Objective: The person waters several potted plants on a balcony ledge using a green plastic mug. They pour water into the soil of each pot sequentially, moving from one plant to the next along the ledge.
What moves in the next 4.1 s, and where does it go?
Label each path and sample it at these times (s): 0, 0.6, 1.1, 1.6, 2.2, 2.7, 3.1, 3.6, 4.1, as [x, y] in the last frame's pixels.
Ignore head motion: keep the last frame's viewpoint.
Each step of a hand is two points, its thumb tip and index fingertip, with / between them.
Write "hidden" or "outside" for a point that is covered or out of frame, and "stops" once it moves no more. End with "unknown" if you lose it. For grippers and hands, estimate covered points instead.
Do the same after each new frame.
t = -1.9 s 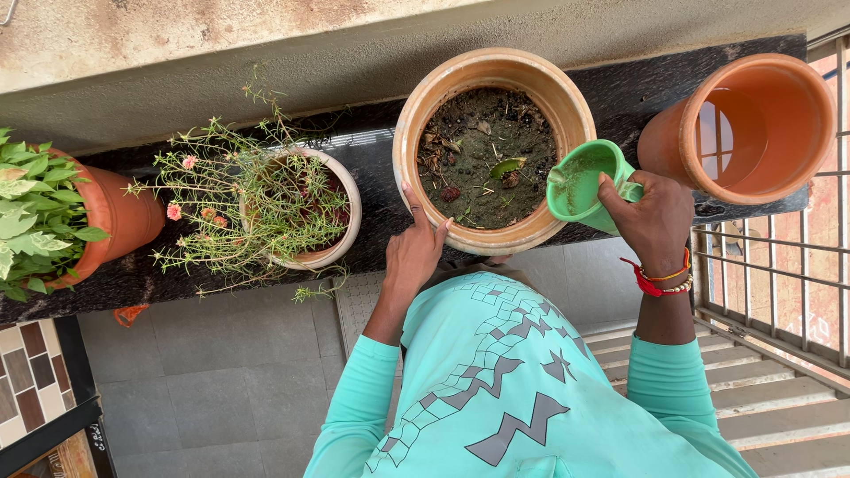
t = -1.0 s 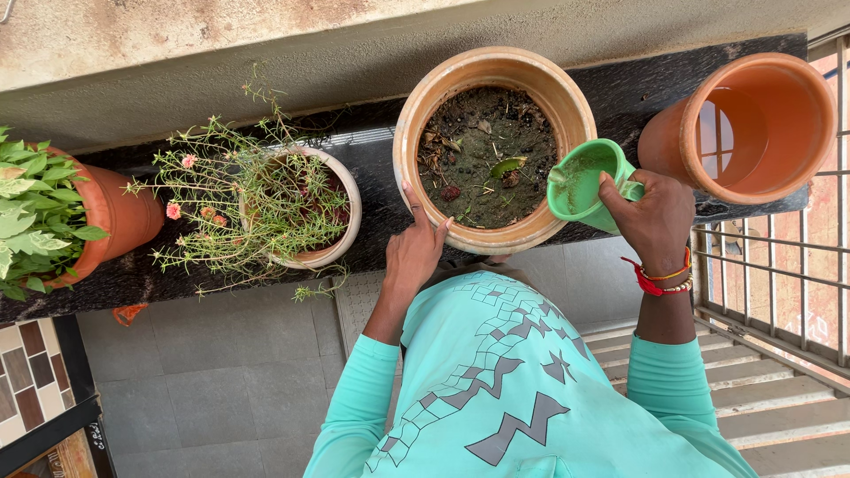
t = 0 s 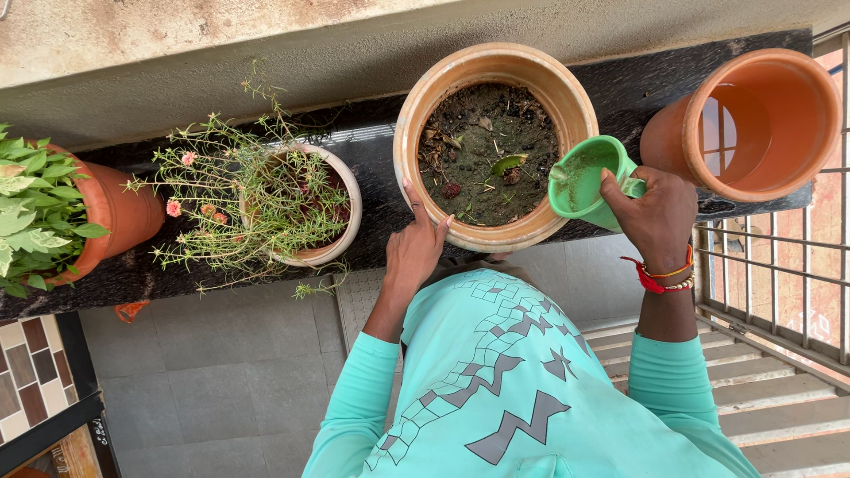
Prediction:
green plastic mug: [592, 183] [591, 183] [592, 183] [592, 183] [593, 183] [593, 182] [594, 181] [595, 181] [616, 175]
right hand: [602, 174]/[618, 189] [601, 174]/[617, 189] [602, 173]/[617, 188] [602, 174]/[616, 189] [602, 174]/[617, 186] [602, 172]/[618, 185] [603, 170]/[622, 185] [605, 172]/[623, 188] [632, 168]/[648, 190]

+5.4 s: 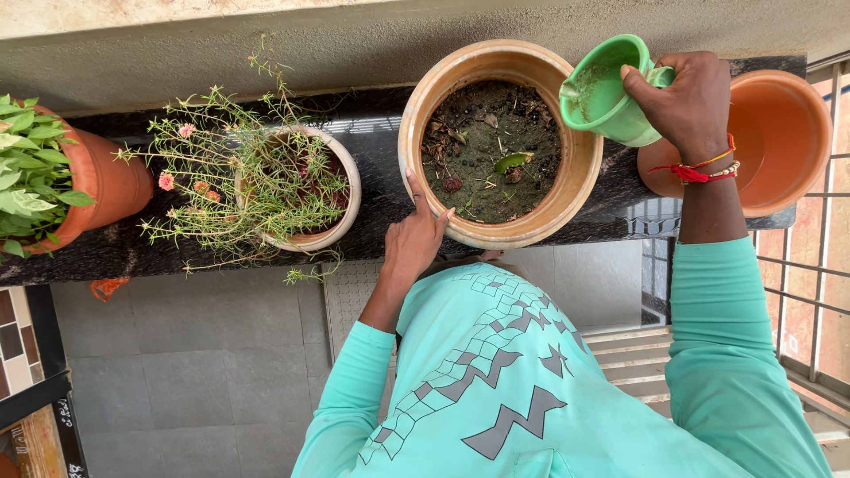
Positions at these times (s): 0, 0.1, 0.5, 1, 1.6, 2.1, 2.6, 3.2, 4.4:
green plastic mug: [612, 92] [612, 91] [611, 90] [615, 95] [618, 116] [617, 151] [579, 225] [567, 233] [574, 228]
right hand: [628, 74]/[654, 96] [629, 74]/[651, 95] [625, 76]/[648, 95] [630, 80]/[651, 98] [633, 101]/[648, 117] [635, 141]/[652, 168] [595, 224]/[611, 244] [577, 230]/[591, 243] [586, 226]/[599, 245]

